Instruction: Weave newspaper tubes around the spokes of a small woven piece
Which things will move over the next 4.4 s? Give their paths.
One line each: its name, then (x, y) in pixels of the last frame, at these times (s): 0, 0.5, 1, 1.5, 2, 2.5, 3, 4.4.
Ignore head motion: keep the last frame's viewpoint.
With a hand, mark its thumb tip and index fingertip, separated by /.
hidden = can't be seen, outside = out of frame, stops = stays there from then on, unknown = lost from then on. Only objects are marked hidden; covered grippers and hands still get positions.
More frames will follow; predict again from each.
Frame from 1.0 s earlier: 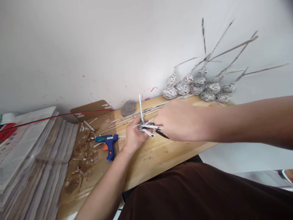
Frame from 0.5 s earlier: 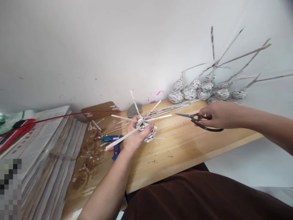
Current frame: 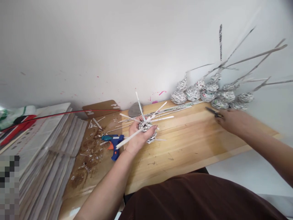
small woven newspaper gourd with spokes: (148, 131) (147, 129) (151, 131) (149, 133) (147, 128) (140, 125) (143, 126) (152, 126)
left hand: (156, 126)/(149, 122) (154, 129)/(152, 124) (159, 133)/(156, 132) (156, 131)/(152, 131) (155, 128)/(151, 125) (149, 123)/(141, 119) (153, 127)/(146, 122) (153, 124)/(152, 120)
right hand: (213, 116)/(217, 117) (146, 128)/(148, 128) (147, 122)/(150, 126) (150, 130)/(151, 131) (156, 123)/(156, 123) (151, 125)/(151, 119) (151, 124)/(151, 121) (154, 121)/(152, 122)

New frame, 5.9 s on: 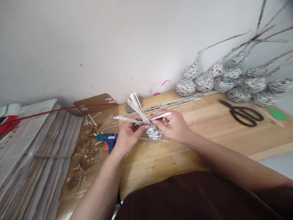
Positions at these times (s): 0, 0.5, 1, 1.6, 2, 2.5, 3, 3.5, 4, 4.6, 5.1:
small woven newspaper gourd with spokes: (154, 130) (154, 130) (154, 131) (154, 130) (156, 131) (158, 132) (157, 128) (158, 129) (149, 117) (152, 122) (153, 121)
left hand: (152, 126)/(149, 122) (151, 123)/(148, 126) (151, 126)/(149, 123) (151, 125)/(149, 120) (152, 129)/(152, 125) (153, 134)/(159, 132) (153, 135)/(158, 131) (156, 137)/(162, 132) (149, 131)/(152, 126) (153, 130)/(154, 129) (151, 130)/(153, 129)
right hand: (154, 121)/(151, 121) (154, 123)/(153, 124) (154, 122)/(152, 125) (156, 121)/(154, 124) (153, 120)/(151, 124) (155, 123)/(155, 129) (155, 120)/(158, 126) (154, 122)/(157, 127) (154, 122)/(154, 124) (153, 124)/(153, 129) (153, 133)/(148, 132)

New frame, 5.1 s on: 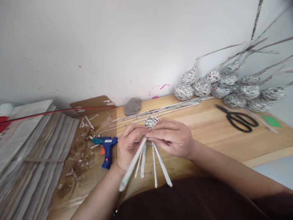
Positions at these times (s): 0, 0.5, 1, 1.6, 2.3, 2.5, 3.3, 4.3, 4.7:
small woven newspaper gourd with spokes: (152, 125) (149, 124) (149, 124) (150, 127) (147, 134) (150, 136) (154, 137) (150, 132) (149, 132)
left hand: (149, 135)/(151, 133) (146, 133)/(146, 130) (144, 132)/(145, 132) (142, 129)/(145, 125) (144, 126)/(144, 125) (146, 129)/(147, 129) (152, 137)/(154, 134) (141, 127)/(142, 123) (143, 128)/(145, 129)
right hand: (152, 138)/(146, 137) (153, 129)/(150, 129) (156, 130)/(154, 132) (149, 146)/(145, 116) (144, 142)/(143, 128) (142, 148)/(141, 133) (143, 153)/(150, 140) (157, 126)/(159, 114) (148, 134)/(148, 128)

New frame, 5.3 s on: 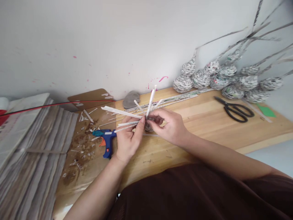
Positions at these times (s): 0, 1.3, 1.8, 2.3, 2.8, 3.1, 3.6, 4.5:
left hand: (144, 120)/(147, 125) (144, 119)/(146, 119) (145, 119)/(147, 118) (143, 118)/(145, 117) (145, 117)/(146, 118) (151, 124)/(149, 116) (151, 124)/(147, 122) (150, 122)/(145, 122)
right hand: (150, 121)/(149, 119) (153, 119)/(147, 119) (154, 119)/(148, 120) (153, 120)/(145, 120) (153, 118)/(149, 119) (152, 118)/(151, 119) (155, 117)/(149, 119) (151, 115)/(154, 113)

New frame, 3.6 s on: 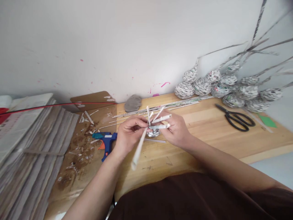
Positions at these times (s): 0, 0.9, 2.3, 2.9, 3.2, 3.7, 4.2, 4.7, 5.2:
small woven newspaper gourd with spokes: (153, 130) (155, 128) (155, 138) (153, 133) (153, 132) (153, 135) (152, 134) stops
left hand: (152, 130)/(148, 127) (151, 128)/(147, 127) (152, 139)/(154, 136) (148, 132)/(149, 132) (150, 132)/(149, 132) (147, 134)/(148, 134) (149, 130)/(149, 129) (148, 129)/(148, 130) (146, 129)/(146, 128)
right hand: (157, 122)/(151, 124) (153, 120)/(156, 119) (150, 137)/(147, 139) (152, 129)/(147, 119) (152, 132)/(148, 121) (152, 131)/(152, 128) (154, 130)/(152, 125) (159, 128)/(155, 131) (156, 127)/(153, 132)

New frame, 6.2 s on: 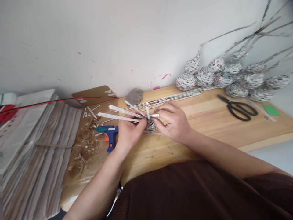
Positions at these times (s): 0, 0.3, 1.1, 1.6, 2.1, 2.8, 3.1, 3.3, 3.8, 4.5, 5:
left hand: (146, 119)/(148, 117) (148, 117)/(147, 117) (150, 119)/(148, 117) (152, 127)/(154, 121) (153, 131)/(158, 128) (154, 128)/(146, 120) (156, 130)/(151, 116) (155, 127)/(153, 121) (155, 128)/(152, 126) (156, 128)/(153, 130) (153, 125)/(149, 125)
right hand: (155, 118)/(153, 121) (153, 122)/(149, 122) (153, 118)/(152, 117) (153, 118)/(155, 117) (154, 119)/(156, 120) (158, 122)/(154, 124) (157, 124)/(156, 120) (155, 123)/(157, 118) (160, 121)/(159, 122) (156, 125)/(157, 124) (158, 122)/(156, 127)

